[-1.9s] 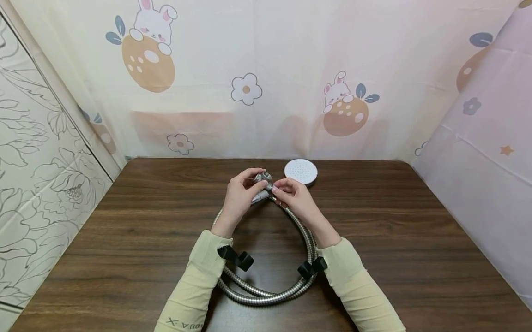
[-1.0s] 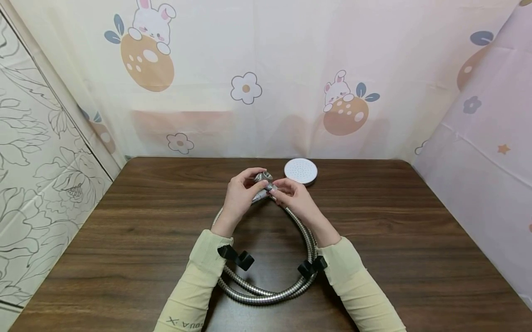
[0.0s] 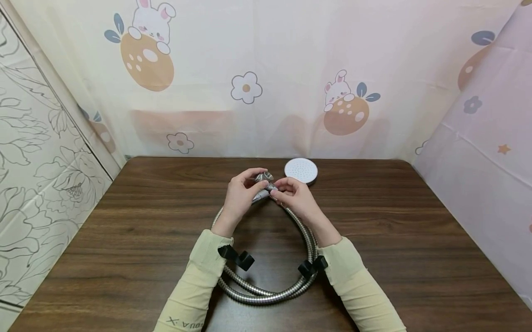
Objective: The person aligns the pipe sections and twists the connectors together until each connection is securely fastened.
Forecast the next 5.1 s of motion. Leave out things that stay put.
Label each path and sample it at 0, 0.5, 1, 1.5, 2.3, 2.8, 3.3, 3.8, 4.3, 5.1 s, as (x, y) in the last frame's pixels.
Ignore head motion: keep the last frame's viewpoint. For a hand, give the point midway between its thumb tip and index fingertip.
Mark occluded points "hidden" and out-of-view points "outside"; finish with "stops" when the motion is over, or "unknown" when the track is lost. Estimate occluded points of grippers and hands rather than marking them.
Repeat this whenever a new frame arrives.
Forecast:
chrome angle valve: (265, 180) (265, 181) (266, 184) (267, 190) (270, 197) (268, 201) (268, 206) (267, 210) (267, 215) (267, 216)
coiled metal shower hose: (308, 239) (308, 240) (309, 242) (309, 246) (311, 250) (312, 253) (312, 254) (312, 257) stops
left hand: (275, 176) (275, 178) (274, 181) (275, 188) (276, 196) (274, 202) (275, 206) (274, 210) stops
right hand: (280, 190) (280, 192) (281, 192) (286, 198) (291, 209) (292, 214) (292, 217) (291, 219) stops

